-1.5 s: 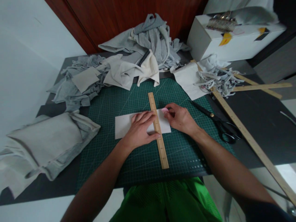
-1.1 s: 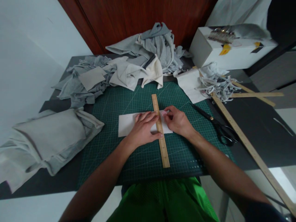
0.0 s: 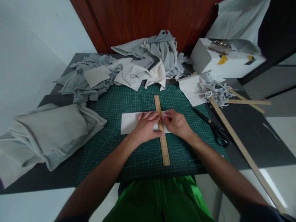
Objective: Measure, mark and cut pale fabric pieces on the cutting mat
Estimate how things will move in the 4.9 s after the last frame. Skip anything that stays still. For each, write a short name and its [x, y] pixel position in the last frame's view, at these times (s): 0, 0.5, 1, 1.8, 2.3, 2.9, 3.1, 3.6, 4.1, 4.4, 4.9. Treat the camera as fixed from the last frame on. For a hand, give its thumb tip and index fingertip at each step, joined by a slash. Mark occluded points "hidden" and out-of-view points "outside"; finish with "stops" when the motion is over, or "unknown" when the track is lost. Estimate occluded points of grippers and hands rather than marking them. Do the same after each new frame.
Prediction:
short wooden ruler: [161, 129] [162, 130] [161, 129] [167, 119] [183, 122] stops
pink tailor's chalk: [165, 116] [169, 117] [170, 110] [179, 113] [184, 113] stops
black scissors: [213, 125] [213, 125] [213, 125] [213, 125] [213, 125] [219, 130] [193, 115] [144, 115] [149, 121] [161, 121] [180, 134]
long white fabric rectangle: [143, 123] [143, 123] [143, 122] [146, 122] [142, 118] [142, 118] [142, 119] [140, 120] [140, 120] [140, 120] [141, 112]
left hand: [163, 134]/[163, 118] [163, 134]/[163, 119] [163, 134]/[163, 119] [150, 124]/[153, 117] [145, 118]/[146, 113] [143, 115]/[147, 111] [141, 112]/[146, 109] [144, 108]/[148, 115] [142, 105]/[147, 115] [156, 100]/[158, 111] [150, 116]/[154, 112]
right hand: [165, 117]/[164, 116] [168, 119]/[167, 118] [169, 111]/[168, 110] [168, 122]/[168, 117] [187, 115]/[185, 113] [199, 118]/[198, 114] [188, 112]/[186, 109] [146, 116]/[143, 115] [161, 136]/[156, 129] [165, 135]/[165, 122] [175, 142]/[174, 134]

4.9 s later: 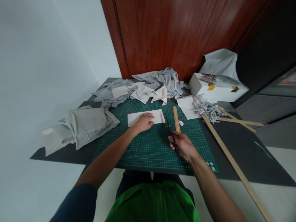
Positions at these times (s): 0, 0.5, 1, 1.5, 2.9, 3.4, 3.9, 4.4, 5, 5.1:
black scissors: [170, 131] [166, 136] [164, 137] [160, 133] [159, 131] [158, 128] [158, 127] [157, 125] stops
right hand: [166, 137]/[168, 134] [166, 140]/[166, 140] [165, 138]/[166, 145] [159, 135]/[161, 139] [157, 135]/[159, 138] [156, 132]/[158, 136] [156, 130]/[158, 133] [156, 129]/[158, 131] [155, 127]/[157, 129] [155, 126]/[157, 128]

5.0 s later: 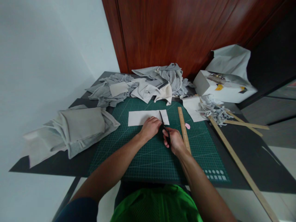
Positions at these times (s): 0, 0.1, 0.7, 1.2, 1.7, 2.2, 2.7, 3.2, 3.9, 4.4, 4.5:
black scissors: [165, 128] [165, 128] [169, 126] [171, 129] [169, 130] [167, 138] [167, 144] [167, 146] [162, 140] stops
left hand: [160, 124]/[160, 127] [160, 124]/[160, 127] [158, 126]/[158, 128] [145, 125]/[152, 120] [149, 124]/[152, 121] [153, 125]/[153, 128] stops
right hand: [163, 131]/[164, 133] [163, 131]/[164, 132] [165, 130]/[167, 130] [165, 132]/[168, 130] [166, 135]/[169, 136] [167, 142]/[166, 144] [167, 145]/[166, 149] [168, 147]/[168, 154] [162, 142]/[162, 147] stops

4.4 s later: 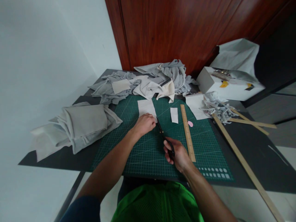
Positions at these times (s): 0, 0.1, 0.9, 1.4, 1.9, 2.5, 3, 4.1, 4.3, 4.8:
black scissors: [163, 136] [164, 136] [163, 135] [161, 131] [160, 128] [159, 127] [158, 126] [157, 123] [157, 122] [157, 120]
right hand: [163, 140]/[165, 145] [162, 141]/[164, 146] [160, 139]/[163, 144] [158, 136]/[160, 140] [158, 134]/[160, 137] [156, 132]/[158, 135] [155, 131]/[158, 134] [155, 127]/[156, 129] stops

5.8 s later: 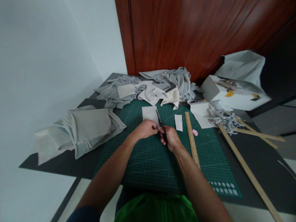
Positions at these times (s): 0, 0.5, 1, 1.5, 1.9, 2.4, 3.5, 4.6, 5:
black scissors: [161, 125] [161, 122] [160, 121] [160, 120] [162, 121] [168, 123] [171, 123] [166, 137] [166, 138]
long white fabric rectangle: [150, 119] [150, 119] [150, 119] [150, 119] [150, 119] [151, 121] [144, 123] [145, 115] [145, 116]
thin white fabric strip: hidden hidden hidden hidden [162, 114] [169, 117] [171, 116] [172, 121] [172, 121]
left hand: [157, 130]/[156, 134] [156, 130]/[158, 133] [156, 130]/[158, 133] [156, 130]/[157, 134] [154, 134]/[155, 136] [153, 126]/[152, 120] [147, 122]/[146, 121] [151, 127]/[152, 129] [151, 127]/[152, 128]
right hand: [159, 128]/[160, 131] [159, 126]/[159, 128] [159, 125]/[159, 127] [158, 123]/[159, 125] [160, 124]/[161, 125] [163, 128]/[166, 123] [168, 129]/[169, 124] [166, 142]/[165, 138] [166, 144]/[164, 139]

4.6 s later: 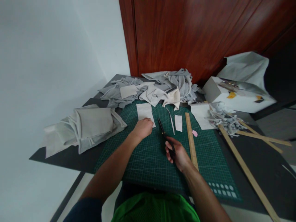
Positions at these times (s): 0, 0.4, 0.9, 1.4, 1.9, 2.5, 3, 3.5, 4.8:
black scissors: [165, 136] [165, 138] [164, 140] [166, 141] [164, 142] [161, 139] [161, 139] [160, 139] [158, 135]
right hand: [165, 141]/[164, 138] [164, 143]/[163, 139] [164, 144]/[163, 141] [165, 144]/[164, 142] [165, 146]/[163, 143] [161, 142]/[161, 140] [161, 143]/[160, 141] [159, 144]/[159, 141] [156, 140]/[158, 143]

